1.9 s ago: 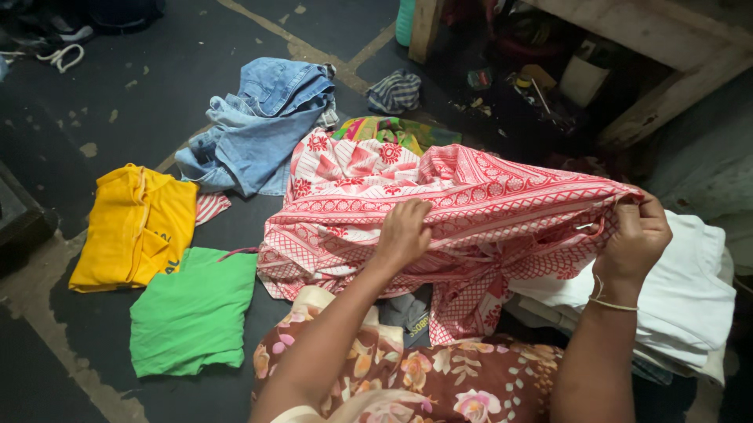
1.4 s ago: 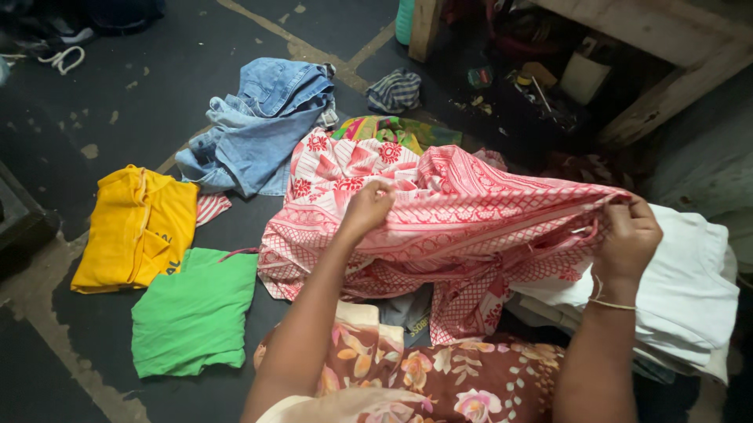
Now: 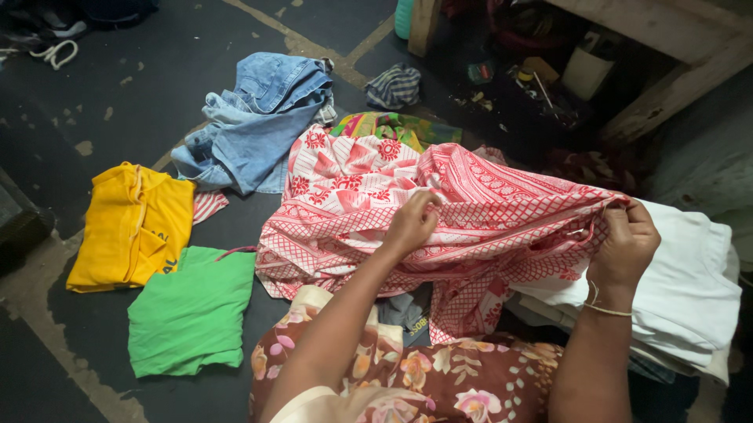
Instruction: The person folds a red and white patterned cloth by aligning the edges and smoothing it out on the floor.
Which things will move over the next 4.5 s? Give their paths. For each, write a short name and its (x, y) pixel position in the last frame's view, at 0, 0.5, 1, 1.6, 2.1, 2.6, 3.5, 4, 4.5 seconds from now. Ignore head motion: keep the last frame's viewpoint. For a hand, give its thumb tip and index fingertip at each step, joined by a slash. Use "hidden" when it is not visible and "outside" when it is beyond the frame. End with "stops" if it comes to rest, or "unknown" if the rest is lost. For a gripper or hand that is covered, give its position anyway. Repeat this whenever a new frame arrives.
red and white patterned cloth: (445, 223) (453, 218) (459, 218) (450, 222) (441, 217) (441, 214) (443, 214) (443, 216) (461, 196)
left hand: (439, 214)/(441, 203) (462, 225)/(457, 207) (470, 235)/(460, 209) (442, 197)/(446, 193) (434, 262)/(437, 253) (419, 239)/(412, 215) (419, 222)/(417, 204) (382, 200)/(380, 197) (340, 147)/(343, 138)
right hand: (613, 205)/(610, 199) (610, 207)/(605, 202) (609, 206)/(603, 201) (608, 210)/(604, 205) (621, 182)/(618, 178) (623, 185)/(616, 176) (630, 197)/(627, 186) (649, 204)/(647, 195) (708, 195)/(715, 190)

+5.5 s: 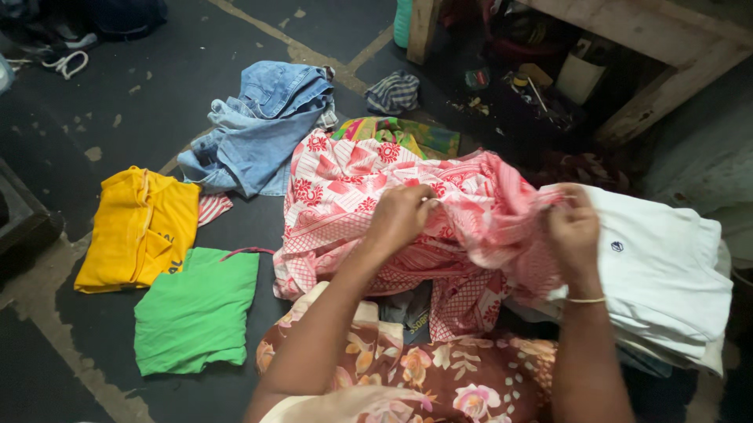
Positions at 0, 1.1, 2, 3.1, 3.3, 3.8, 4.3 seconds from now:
left hand: (437, 203)/(432, 200) (372, 220)/(376, 185) (436, 273)/(424, 266) (329, 247)/(323, 242) (377, 222)/(375, 220) (405, 222)/(406, 222) (409, 267)/(399, 252)
right hand: (554, 212)/(550, 196) (580, 176)/(573, 170) (620, 170)/(615, 167) (645, 196)/(642, 193) (637, 197)/(632, 193) (649, 202)/(644, 197) (680, 202)/(677, 203)

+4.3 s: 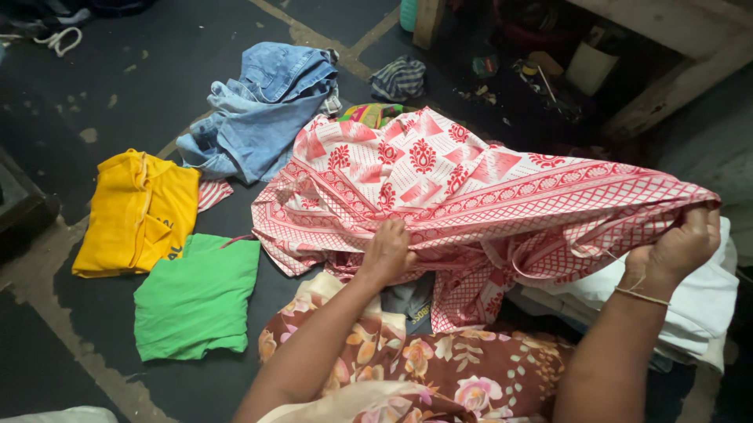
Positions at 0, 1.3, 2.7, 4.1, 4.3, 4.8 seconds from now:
left hand: (414, 254)/(404, 239) (432, 251)/(429, 233) (423, 229)/(425, 225) (383, 202)/(386, 198) (380, 199)/(380, 197) (373, 192)/(371, 180)
right hand: (697, 193)/(693, 194) (663, 190)/(656, 187) (652, 186)/(647, 184) (701, 198)/(696, 195) (700, 202)/(698, 197) (702, 214)/(698, 211)

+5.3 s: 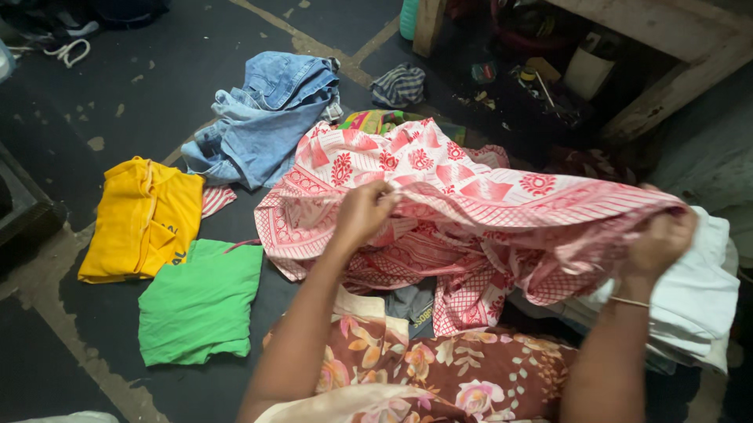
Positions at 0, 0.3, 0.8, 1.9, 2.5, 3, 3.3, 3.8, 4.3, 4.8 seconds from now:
red and white patterned cloth: (453, 211) (389, 200) (390, 199) (486, 213) (487, 135) (461, 199) (462, 198) (474, 192) (480, 198) (472, 196)
left hand: (399, 200)/(395, 199) (464, 211)/(460, 205) (482, 218)/(480, 208) (365, 228)/(366, 226) (326, 104)/(319, 77) (290, 231)/(265, 220) (358, 201)/(354, 180) (450, 191)/(454, 182) (396, 176)/(404, 163) (418, 245)/(412, 220)
right hand: (658, 208)/(663, 199) (499, 231)/(493, 189) (484, 234)/(472, 217) (717, 203)/(723, 179) (730, 195)/(748, 165) (678, 223)/(688, 213) (676, 223)/(684, 211) (688, 223)/(692, 214) (716, 216)/(721, 206) (712, 209)/(718, 202)

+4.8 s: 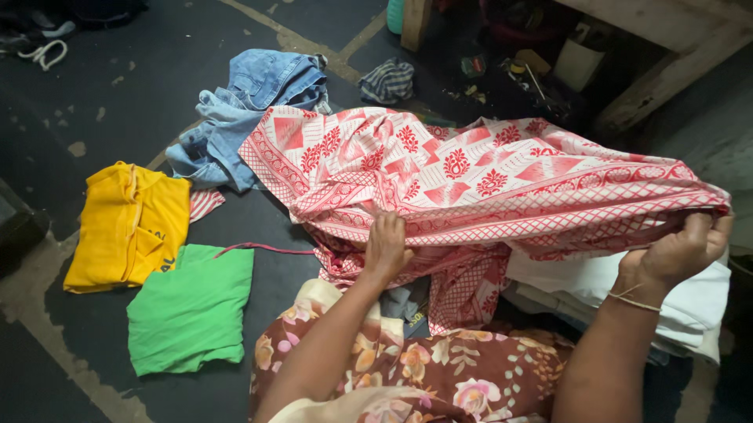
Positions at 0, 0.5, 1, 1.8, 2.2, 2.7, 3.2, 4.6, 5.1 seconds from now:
red and white patterned cloth: (461, 197) (460, 199) (458, 197) (430, 195) (410, 193) (418, 201) (460, 206) (448, 191) (402, 197)
left hand: (409, 249)/(402, 224) (374, 212)/(373, 207) (351, 209)/(353, 199) (423, 223)/(417, 219) (464, 231)/(461, 221) (389, 228)/(374, 199) (277, 196)/(282, 185) (169, 161)/(181, 149) (273, 129)/(264, 102)
right hand: (697, 204)/(702, 197) (693, 219)/(700, 210) (679, 217)/(690, 205) (575, 220)/(574, 207) (477, 249)/(466, 232) (520, 242)/(510, 234) (653, 221)/(646, 219) (690, 240)/(674, 227) (393, 276)/(377, 260)

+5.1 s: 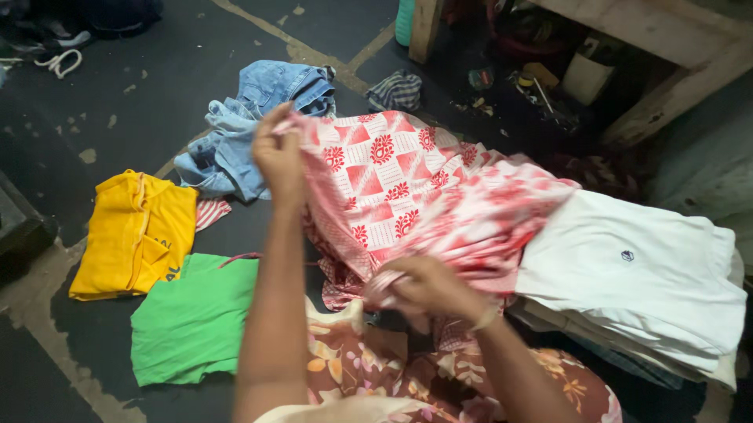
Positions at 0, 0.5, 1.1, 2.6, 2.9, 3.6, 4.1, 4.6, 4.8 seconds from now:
red and white patterned cloth: (418, 206) (431, 201) (427, 190) (523, 233) (501, 241) (485, 241) (511, 194) (464, 226) (437, 226)
left hand: (292, 135)/(283, 109) (415, 195)/(424, 182) (425, 210)/(437, 186) (304, 202)/(305, 197) (331, 226)/(331, 216) (541, 343)/(521, 271) (352, 135)/(353, 126) (282, 202)/(278, 190) (307, 224)/(299, 204)
right hand: (407, 284)/(391, 268) (438, 255)/(431, 255) (441, 221)/(442, 193) outside (714, 211)/(714, 213) (656, 172)/(657, 180) outside (705, 222)/(707, 223) (634, 223)/(643, 221)

